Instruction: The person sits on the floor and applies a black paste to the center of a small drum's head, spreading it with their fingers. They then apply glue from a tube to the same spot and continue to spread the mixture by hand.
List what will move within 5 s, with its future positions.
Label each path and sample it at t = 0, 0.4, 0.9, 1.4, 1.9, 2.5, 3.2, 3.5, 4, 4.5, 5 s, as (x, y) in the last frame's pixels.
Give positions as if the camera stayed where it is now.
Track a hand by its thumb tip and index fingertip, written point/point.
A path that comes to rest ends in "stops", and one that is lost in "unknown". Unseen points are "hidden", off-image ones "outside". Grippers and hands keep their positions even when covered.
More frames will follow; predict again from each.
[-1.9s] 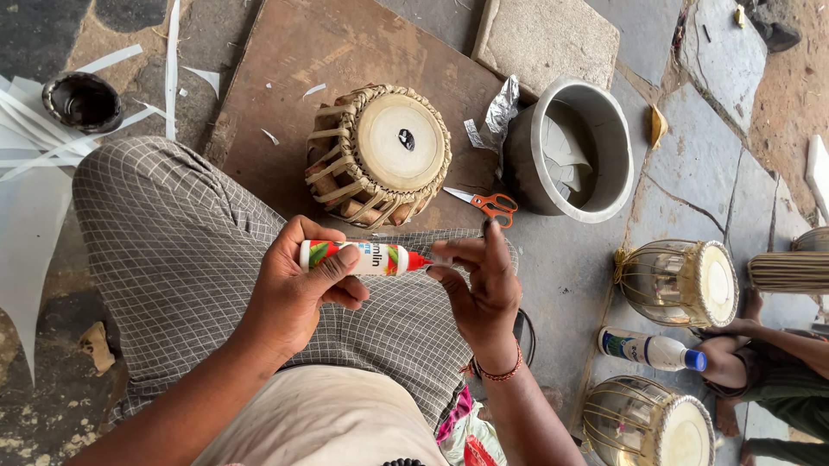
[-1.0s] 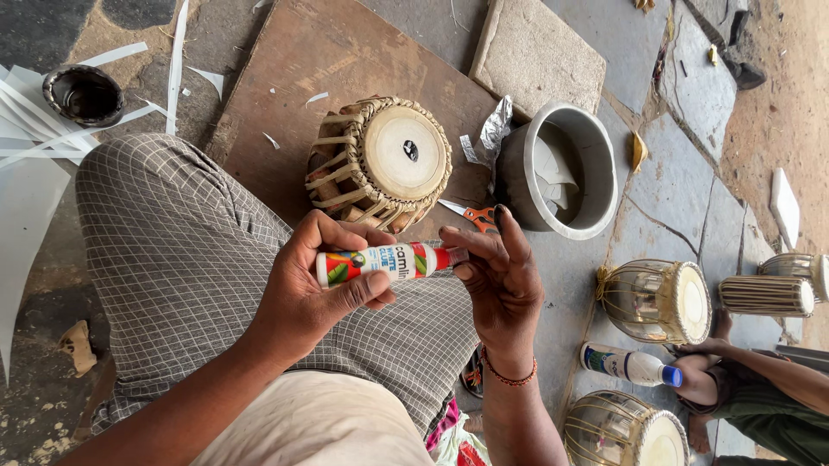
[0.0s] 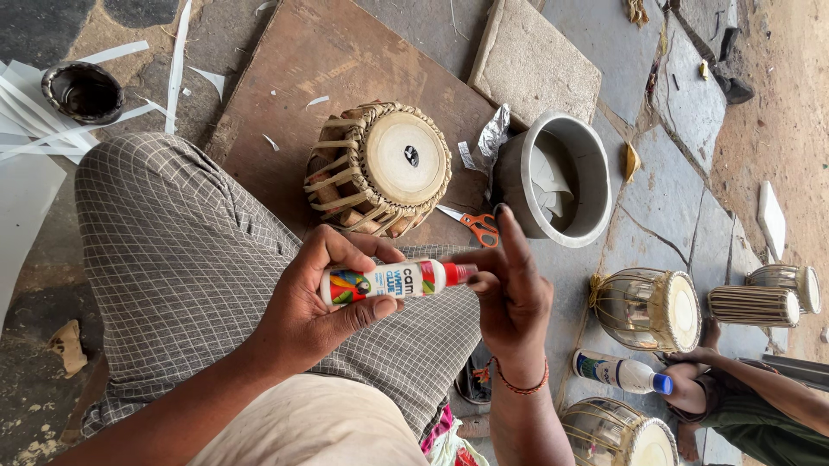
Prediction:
small white glue bottle with red cap: (392, 281) (390, 280) (359, 285) outside (29, 236) stops
left hand: (387, 303)/(365, 270) (381, 302)/(360, 271) (360, 304)/(339, 277) outside (169, 76)/(143, 54) (418, 118)/(408, 119) (418, 115)/(406, 117) (419, 114)/(404, 116) (422, 111)/(408, 114) stops
right hand: (469, 269)/(505, 206) (476, 275)/(513, 202) (434, 265)/(449, 205) (422, 208)/(443, 168) (401, 205)/(413, 158) (400, 206)/(411, 159) (399, 197)/(410, 156) (399, 196)/(408, 160) stops

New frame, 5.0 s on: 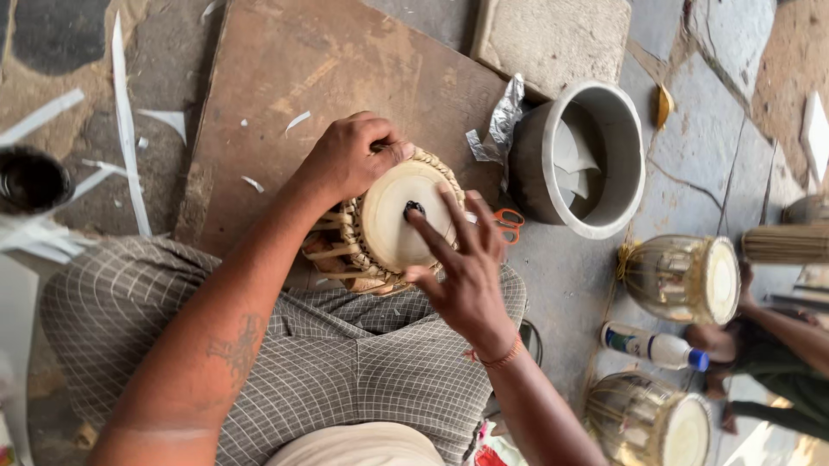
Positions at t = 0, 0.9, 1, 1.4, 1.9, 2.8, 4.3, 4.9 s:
small tabla drum with leather lacing: (390, 217) (389, 224) (388, 225) (387, 224) (386, 224) (387, 223) (377, 227) (377, 228)
left hand: (430, 144)/(408, 143) (421, 155)/(406, 141) (420, 152)/(409, 137) (420, 156)/(406, 141) (420, 156)/(406, 140) (417, 156)/(402, 142) (410, 144)/(386, 123) (418, 152)/(403, 145)
right hand: (412, 273)/(422, 216) (404, 281)/(414, 223) (403, 283)/(413, 225) (400, 286)/(412, 223) (408, 281)/(414, 222) (420, 273)/(414, 222) (389, 287)/(398, 222) (403, 286)/(409, 222)

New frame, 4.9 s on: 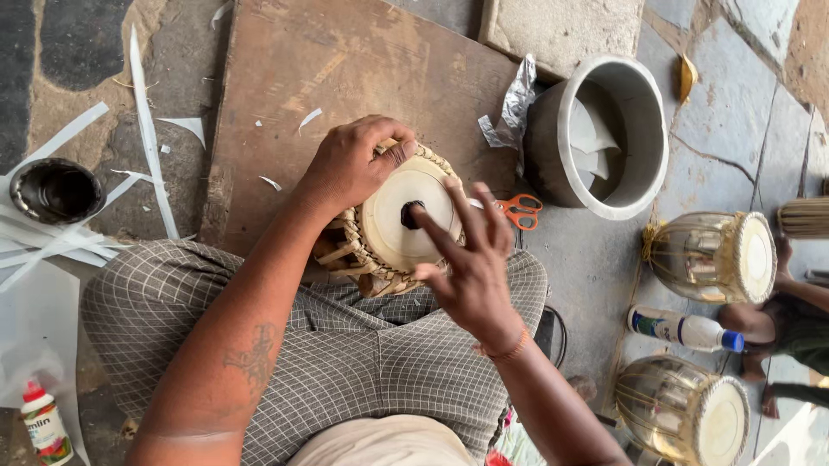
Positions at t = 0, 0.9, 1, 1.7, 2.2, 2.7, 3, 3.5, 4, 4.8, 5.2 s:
left hand: (429, 139)/(414, 134) (404, 129)/(374, 100) (405, 129)/(376, 99) (403, 130)/(374, 107) (403, 129)/(375, 109) (403, 131)/(376, 111) (404, 130)/(374, 113) (409, 145)/(392, 144) (399, 142)/(381, 145) (423, 153)/(402, 142) (421, 163)/(404, 154)
right hand: (421, 274)/(424, 211) (412, 278)/(417, 218) (406, 279)/(411, 218) (410, 278)/(415, 221) (420, 271)/(421, 223) (410, 279)/(413, 219) (401, 281)/(407, 221) (392, 282)/(397, 224) (396, 276)/(405, 223) (411, 292)/(413, 227) (406, 289)/(411, 233)

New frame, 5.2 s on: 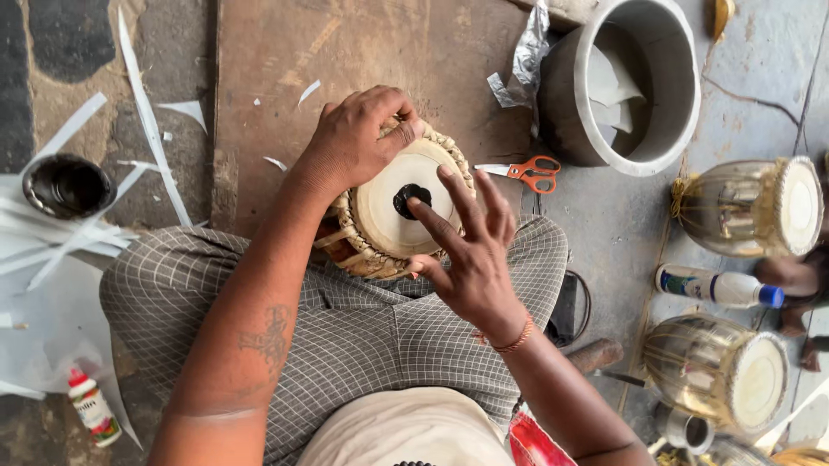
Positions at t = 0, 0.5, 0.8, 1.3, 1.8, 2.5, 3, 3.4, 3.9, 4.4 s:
left hand: (425, 128)/(406, 119) (424, 131)/(418, 116) (422, 127)/(413, 121) (422, 124)/(412, 121) (420, 120)/(409, 121) (422, 119)/(411, 119) (396, 100)/(371, 111) (426, 131)/(406, 115) (427, 135)/(419, 126) (422, 122)/(421, 117)
right hand: (416, 261)/(419, 203) (408, 266)/(413, 199) (406, 263)/(412, 201) (402, 272)/(406, 205) (399, 265)/(409, 200) (396, 264)/(407, 201) (421, 261)/(429, 194) (427, 265)/(427, 196) (415, 274)/(415, 209) (414, 263)/(420, 202)

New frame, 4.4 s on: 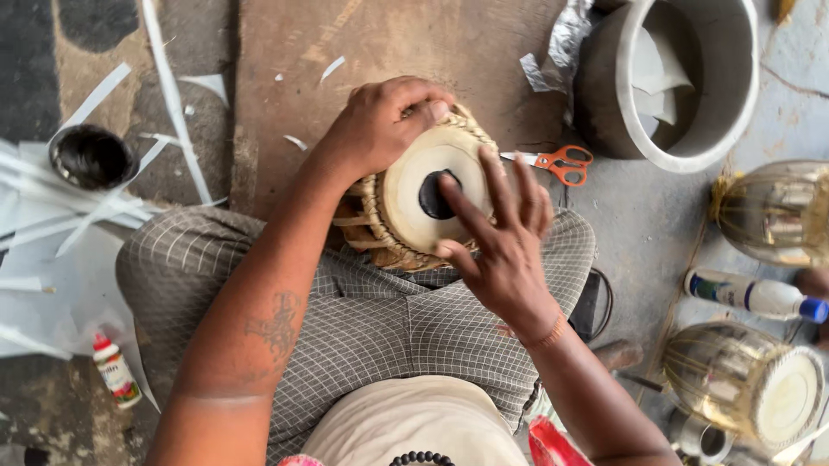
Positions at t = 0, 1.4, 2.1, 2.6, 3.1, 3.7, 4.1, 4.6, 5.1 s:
left hand: (447, 106)/(446, 100) (443, 103)/(439, 98) (436, 100)/(426, 105) (457, 119)/(456, 102) (452, 108)/(451, 105) (451, 107)/(453, 108) (450, 108)/(450, 107) (446, 104)/(446, 103) (442, 101)/(441, 99)

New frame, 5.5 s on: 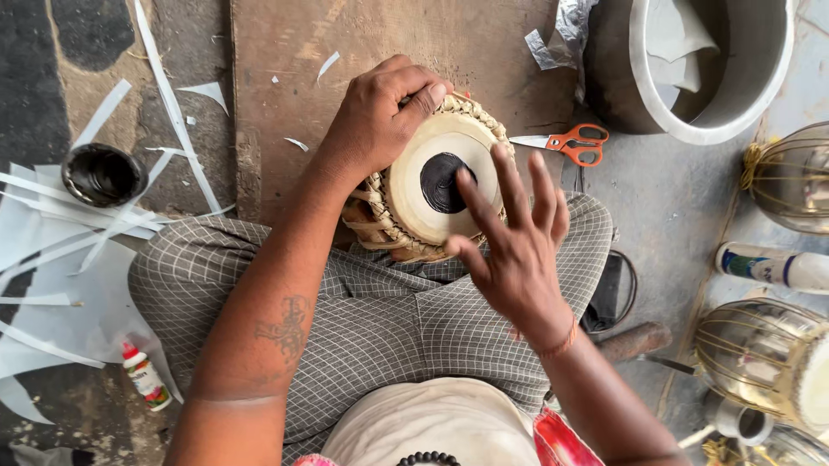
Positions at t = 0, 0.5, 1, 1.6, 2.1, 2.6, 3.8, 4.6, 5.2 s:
left hand: (441, 86)/(439, 85) (436, 93)/(421, 70) (445, 102)/(449, 94) (446, 104)/(449, 96) (446, 97)/(450, 95) (444, 98)/(447, 100) (444, 99)/(444, 98) stops
right hand: (435, 246)/(451, 179) (460, 245)/(467, 171) (450, 250)/(454, 172) (454, 263)/(453, 184) (441, 248)/(447, 179) (437, 254)/(444, 185) (434, 253)/(447, 184) (436, 254)/(449, 184) (427, 259)/(439, 189)

